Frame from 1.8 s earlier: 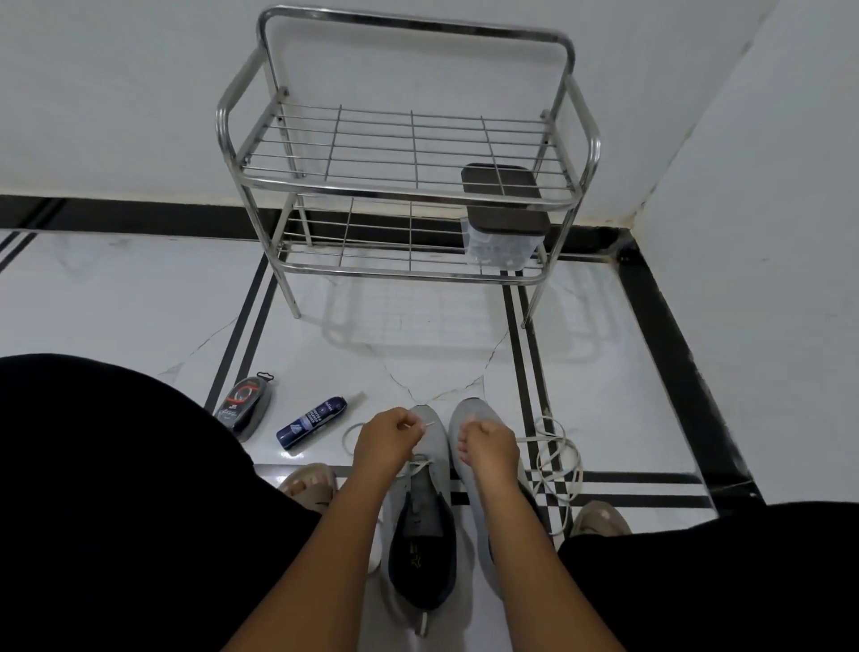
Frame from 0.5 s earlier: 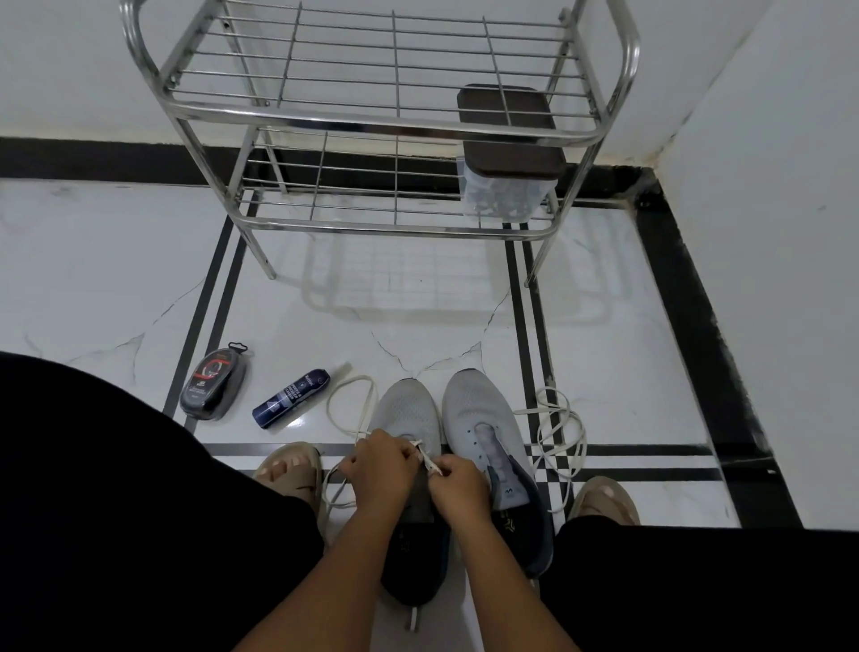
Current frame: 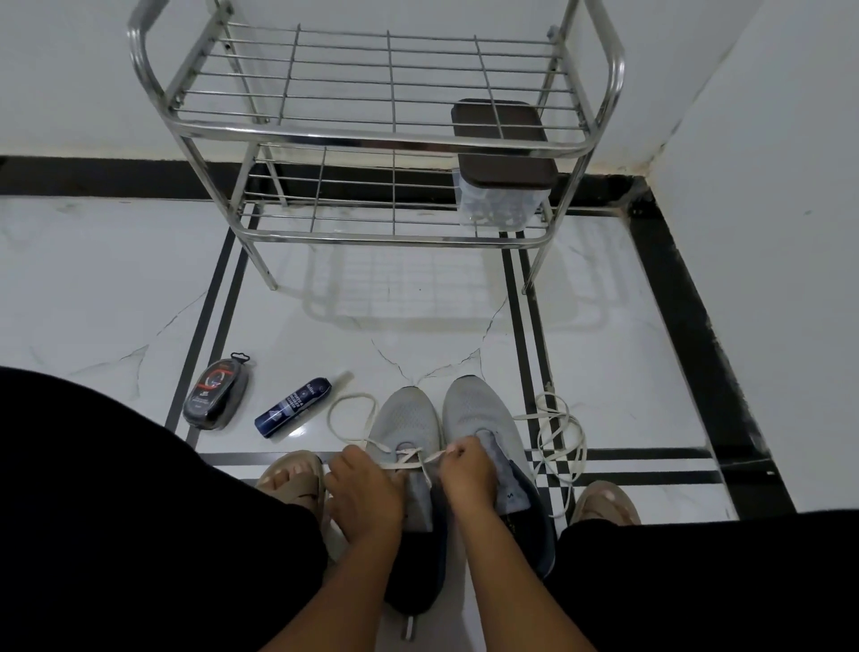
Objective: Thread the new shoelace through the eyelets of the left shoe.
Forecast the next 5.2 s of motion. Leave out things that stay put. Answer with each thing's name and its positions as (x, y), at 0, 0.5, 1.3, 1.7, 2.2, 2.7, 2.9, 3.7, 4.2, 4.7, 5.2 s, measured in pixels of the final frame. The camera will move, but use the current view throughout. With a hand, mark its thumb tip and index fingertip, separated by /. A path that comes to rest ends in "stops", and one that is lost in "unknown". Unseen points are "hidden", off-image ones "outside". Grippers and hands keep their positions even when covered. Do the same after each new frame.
gray sneaker: (413, 500) (413, 507) (409, 512) (407, 514) (412, 513) (403, 519) (401, 519) (409, 517) (411, 516) (406, 517) (409, 523)
white shoelace: (409, 461) (406, 462) (411, 465) (413, 466) (414, 470) (401, 472) stops
left hand: (403, 469)/(362, 463) (404, 492)/(370, 485) (392, 484)/(374, 472) (380, 469)/(380, 470) (404, 492)/(388, 488) (387, 488)/(391, 486) (390, 484)/(391, 484) (263, 371)/(274, 378) (289, 453)/(301, 451) (366, 483)/(354, 472) (401, 444)/(394, 449)
right hand: (457, 452)/(448, 450) (446, 443)/(442, 438) (527, 436)/(548, 427) (438, 470)/(440, 475) (462, 402)/(455, 381) (414, 477)/(404, 479) (405, 478)/(402, 476) (440, 504)/(451, 507) (438, 494)/(446, 492) (440, 498)/(444, 497) (418, 483)/(431, 496)

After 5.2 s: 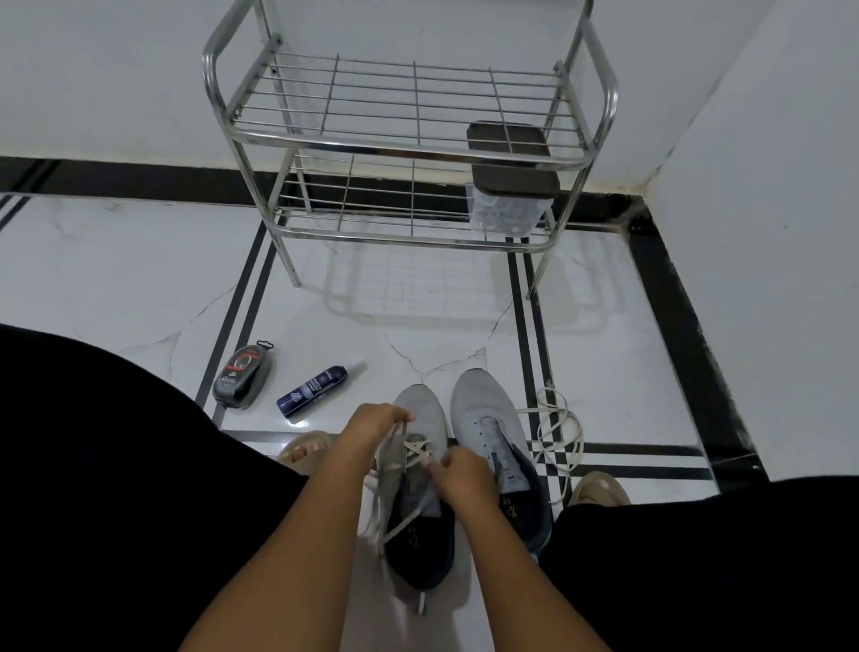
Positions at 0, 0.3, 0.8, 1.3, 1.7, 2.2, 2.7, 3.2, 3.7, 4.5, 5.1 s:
left hand: (413, 421)/(406, 427) (420, 386)/(426, 391) (357, 377)/(352, 393) (421, 394)/(439, 390) (429, 410)/(428, 420) (410, 453)/(405, 460) (418, 457)/(416, 468) (393, 469)/(382, 466) (396, 475)/(370, 455) (388, 461)/(389, 468) (395, 476)/(391, 477)
right hand: (427, 458)/(439, 472) (401, 413)/(394, 408) (507, 405)/(495, 412) (437, 406)/(431, 408) (471, 412)/(462, 397) (447, 480)/(436, 470) (444, 475)/(434, 470) (575, 407)/(578, 398) (505, 442)/(506, 439) (449, 462)/(450, 456) (458, 414)/(445, 397)

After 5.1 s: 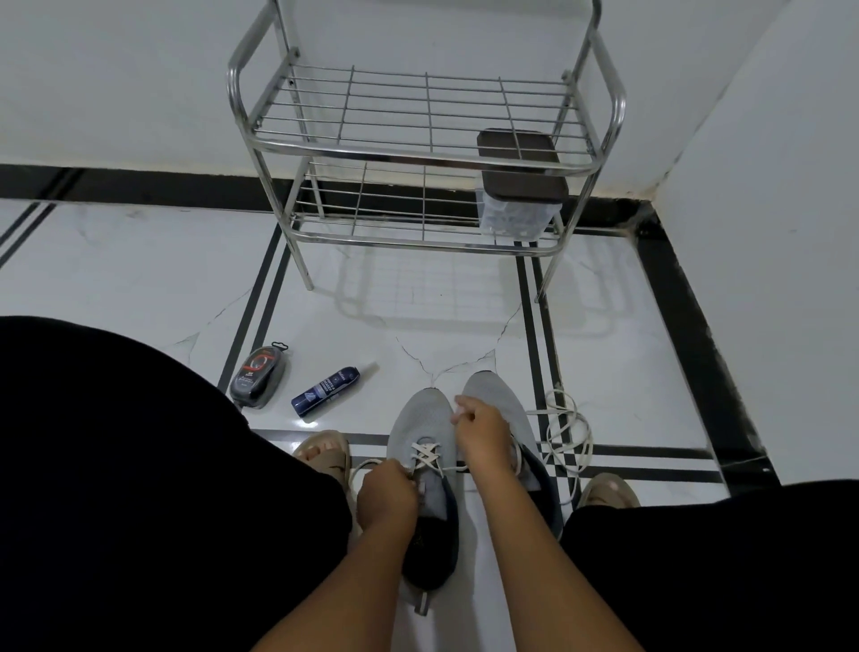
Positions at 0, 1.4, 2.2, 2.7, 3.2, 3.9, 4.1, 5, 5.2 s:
white shoelace: (428, 457) (428, 460) (434, 459) (435, 456) (438, 456) (436, 452) (436, 451) (445, 456) (446, 452)
left hand: (406, 474)/(403, 475) (395, 473)/(394, 480) (375, 373)/(371, 396) (362, 476)/(357, 474) (411, 460)/(418, 453) (393, 379)/(427, 388) (372, 397)/(385, 397) (465, 420)/(458, 430) (456, 422)/(451, 434)
right hand: (469, 414)/(456, 397) (457, 503)/(477, 479) (462, 479)/(468, 487) (465, 480)/(470, 487) (461, 476)/(468, 483) (451, 427)/(444, 445) (503, 430)/(509, 446) (466, 418)/(477, 427) (485, 413)/(478, 429)

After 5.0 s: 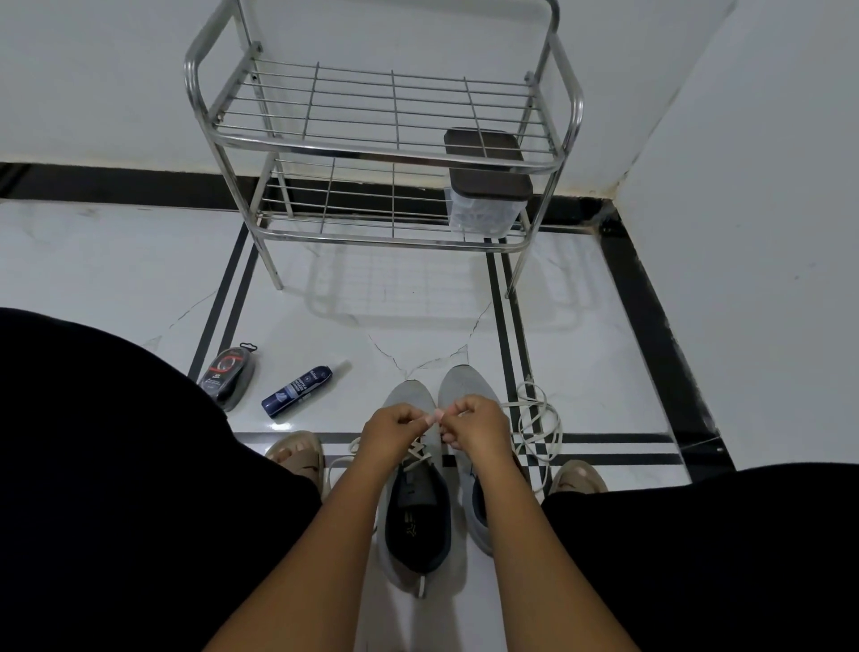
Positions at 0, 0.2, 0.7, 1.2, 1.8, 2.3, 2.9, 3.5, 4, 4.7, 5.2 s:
gray sneaker: (416, 484) (416, 484) (415, 479) (416, 478) (410, 475) (409, 475) (409, 476) (411, 480) (401, 476) (395, 479) (407, 479)
left hand: (437, 414)/(430, 425) (428, 416)/(424, 428) (418, 454)/(420, 457) (413, 465)/(417, 469) (392, 474)/(361, 463) (381, 459)/(389, 465) (380, 468)/(384, 474) (393, 492)/(392, 481) (384, 489)/(392, 480) (369, 485)/(381, 487) (382, 481)/(385, 487)
right hand: (438, 412)/(449, 420) (457, 407)/(450, 423) (446, 476)/(437, 480) (443, 476)/(432, 476) (497, 419)/(507, 421) (441, 466)/(436, 478) (442, 466)/(439, 472) (445, 416)/(431, 407) (409, 475)/(405, 471) (401, 479)/(391, 486) (421, 509)/(440, 472)

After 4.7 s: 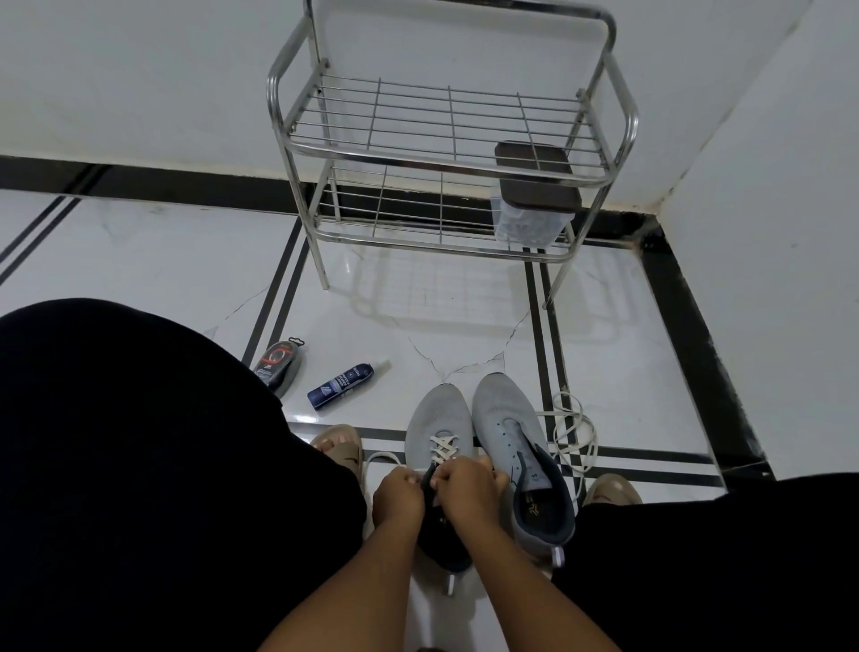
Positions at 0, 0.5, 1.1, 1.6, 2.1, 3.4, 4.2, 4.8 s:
gray sneaker: (435, 476) (446, 477) (450, 465) stops
white shoelace: (443, 450) (448, 456) (451, 444) (446, 445) (454, 445) (449, 435) (468, 437) (449, 440)
left hand: (409, 480)/(420, 483) (421, 477)/(424, 483) (354, 359)/(355, 375) (393, 477)/(386, 470) (440, 433)/(445, 450) (411, 385)/(418, 386) (469, 435)/(470, 438) (453, 460)/(450, 465)
right hand: (441, 476)/(430, 482) (459, 507)/(477, 474) (482, 497)/(492, 499) (476, 475)/(477, 479) (469, 473)/(475, 478) (462, 434)/(453, 439) (483, 431)/(475, 432) (484, 481)/(468, 476)

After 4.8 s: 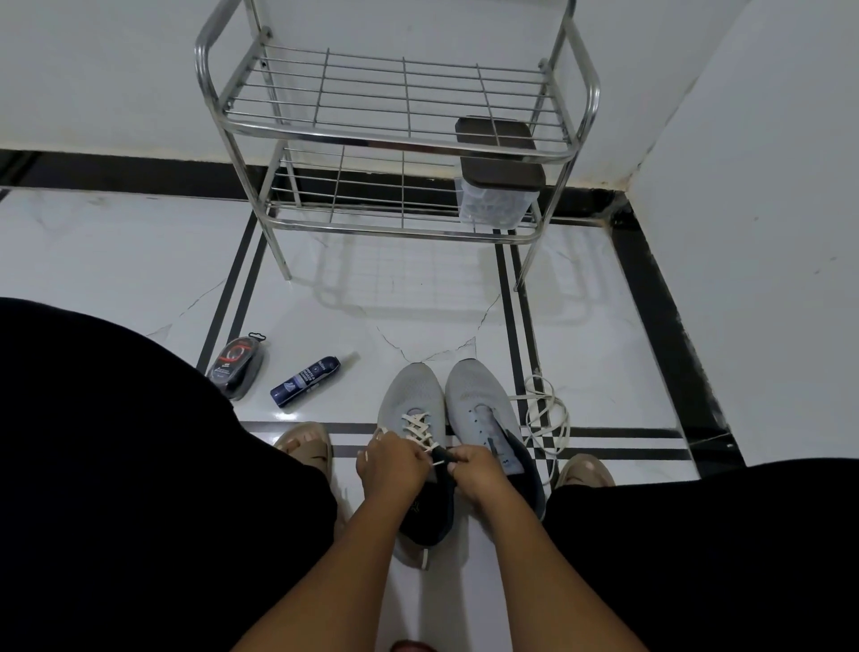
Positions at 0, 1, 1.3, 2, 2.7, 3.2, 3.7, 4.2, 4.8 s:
left hand: (422, 452)/(419, 458) (420, 450)/(422, 459) (427, 457)/(424, 465) (428, 460)/(431, 469) (425, 458)/(425, 466) (428, 451)/(425, 460) (432, 457)/(428, 463) (395, 496)/(359, 469) (394, 456)/(396, 460)
right hand: (455, 471)/(439, 466) (450, 472)/(439, 468) (452, 470)/(439, 467) (457, 470)/(443, 469) (455, 482)/(438, 475) (449, 480)/(432, 473) (450, 463)/(441, 463) (543, 412)/(532, 411) (451, 464)/(443, 468)

